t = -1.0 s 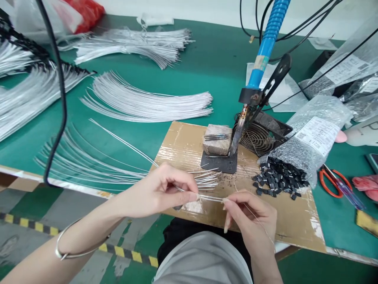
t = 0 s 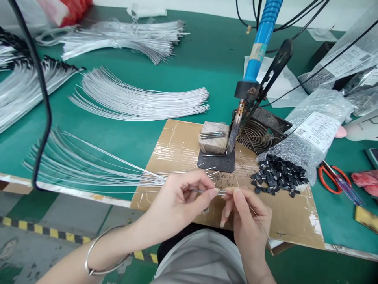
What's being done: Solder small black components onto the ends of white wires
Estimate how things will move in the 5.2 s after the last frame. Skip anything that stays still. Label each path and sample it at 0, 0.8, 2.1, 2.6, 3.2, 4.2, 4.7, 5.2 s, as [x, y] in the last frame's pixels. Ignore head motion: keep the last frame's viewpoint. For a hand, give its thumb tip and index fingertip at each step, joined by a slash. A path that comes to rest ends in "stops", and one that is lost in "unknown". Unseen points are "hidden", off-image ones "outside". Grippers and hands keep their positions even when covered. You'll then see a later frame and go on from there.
left hand: [218, 189]/[215, 198] [215, 192]/[212, 201] [215, 194]/[214, 203] [214, 194]/[215, 204] [215, 192]/[216, 201] [215, 195]/[215, 204] stops
right hand: [235, 193]/[227, 194] [227, 196]/[222, 195] [229, 196]/[223, 198] [229, 196]/[223, 201] [233, 193]/[225, 192] [228, 199]/[224, 200] [229, 199]/[225, 202] [229, 198]/[224, 197]

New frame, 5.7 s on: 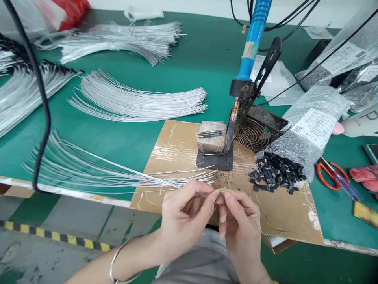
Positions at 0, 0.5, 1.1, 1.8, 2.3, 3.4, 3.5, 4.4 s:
pair of white wires: [142, 174] [127, 175] hidden hidden hidden hidden hidden hidden
pair of white wires: hidden hidden hidden [116, 114] [108, 115] [126, 172] [126, 172] [132, 171]
small black component: hidden [237, 191] [237, 191] [237, 191] [245, 188] hidden hidden [245, 189]
thin solder wire: [249, 215] hidden hidden hidden [272, 212] [250, 224] [247, 225] [240, 227]
left hand: [212, 193]/[215, 199] [194, 176]/[200, 178] [177, 145]/[180, 142] [170, 113]/[170, 115] [163, 118]/[162, 119] [174, 192]/[174, 201] [176, 193]/[177, 201] [184, 202]/[182, 213]
right hand: [226, 195]/[222, 195] [287, 189]/[271, 183] [242, 190]/[242, 187] [249, 187]/[249, 188] [253, 189]/[251, 189] [222, 203]/[218, 202] [218, 203]/[214, 204] [211, 207]/[211, 219]

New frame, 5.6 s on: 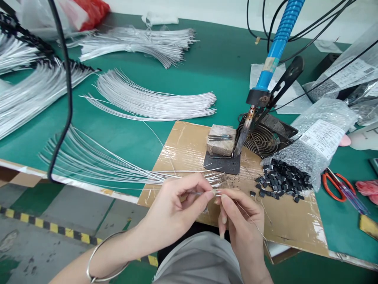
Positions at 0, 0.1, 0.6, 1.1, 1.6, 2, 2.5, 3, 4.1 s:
thin solder wire: [251, 218] [251, 218] [252, 216] [253, 216] [251, 217] [251, 216] [252, 219] [252, 218] [258, 214]
right hand: [224, 199]/[220, 193] [224, 198]/[220, 193] [226, 198]/[221, 200] [226, 199]/[221, 204] [228, 199]/[220, 197] [227, 197]/[221, 198] [229, 198]/[223, 200] [226, 198]/[221, 197] [229, 203]/[224, 205]

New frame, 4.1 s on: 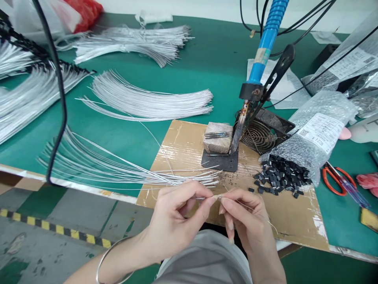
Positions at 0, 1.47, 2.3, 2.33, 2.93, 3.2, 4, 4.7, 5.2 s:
pair of white wires: [141, 170] [141, 172] [174, 194] [182, 198] [142, 156] hidden hidden hidden hidden
thin solder wire: [254, 211] [254, 216] [268, 216] [268, 216] [276, 217] [275, 214] [274, 215] [273, 212] [273, 208]
left hand: [210, 196]/[212, 205] [214, 197]/[212, 208] [169, 182]/[167, 181] [169, 182]/[167, 181] [205, 182]/[212, 185] [217, 208]/[216, 216] [153, 154]/[172, 156] [183, 115]/[185, 119] [176, 106]/[178, 112]
right hand: [225, 200]/[220, 203] [227, 197]/[223, 203] [180, 202]/[179, 193] [182, 201]/[180, 193] [252, 189]/[251, 188] [254, 189]/[253, 188] [251, 190]/[249, 190] [250, 188]/[249, 188] [254, 188]/[252, 191]

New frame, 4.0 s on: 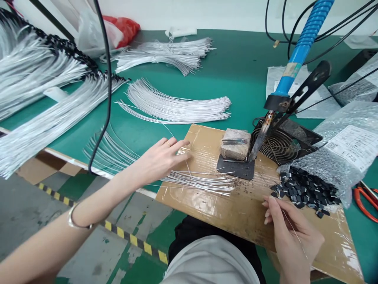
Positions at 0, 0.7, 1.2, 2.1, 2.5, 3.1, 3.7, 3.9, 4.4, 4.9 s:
pair of white wires: hidden [159, 120] [155, 117] [175, 163] [172, 166] [169, 163] [174, 163] [176, 162] stops
thin solder wire: [294, 232] [293, 229] [293, 224] [273, 227] [266, 229] [275, 227] [283, 225] [277, 221] [277, 220] [279, 216]
left hand: [174, 155]/[190, 158] [202, 120]/[203, 123] [198, 112]/[199, 117] [209, 189]/[203, 202] [219, 202]/[224, 209] [234, 191]/[230, 201] [239, 191]/[238, 201] [240, 192]/[239, 202] [238, 194]/[235, 207] [239, 195]/[237, 208]
right hand: [269, 201]/[266, 201] [267, 199]/[266, 198] [272, 199]/[269, 202] [240, 206]/[241, 217] [238, 203]/[238, 218] [281, 204]/[242, 217] [262, 196]/[246, 200] [250, 195]/[241, 194] [249, 198]/[244, 197] [252, 198]/[245, 200]

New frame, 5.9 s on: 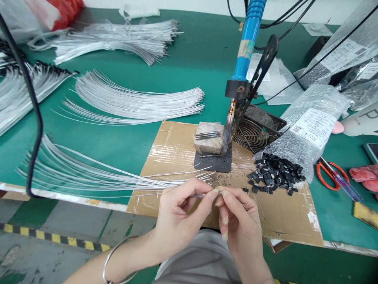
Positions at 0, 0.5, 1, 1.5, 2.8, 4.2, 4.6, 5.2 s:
pair of white wires: [131, 174] [131, 176] [130, 175] [130, 174] [130, 170] [140, 159] [141, 159] [144, 157]
small black component: [245, 189] [245, 189] hidden hidden [245, 189] [217, 182] [217, 178] [222, 179]
thin solder wire: [247, 211] [248, 211] [250, 209] [250, 207] hidden [246, 201] [248, 197] [252, 191]
left hand: [215, 191]/[214, 203] [216, 189]/[212, 201] [213, 191]/[211, 203] [212, 192]/[211, 204] [207, 185]/[209, 189] [210, 178]/[212, 185] [210, 177]/[211, 184] [213, 179]/[214, 184]
right hand: [225, 193]/[219, 192] [222, 193]/[217, 191] [223, 194]/[219, 196] [224, 193]/[219, 195] [249, 193]/[248, 189] [220, 188]/[216, 184] [223, 185]/[221, 182] [227, 177]/[225, 179]

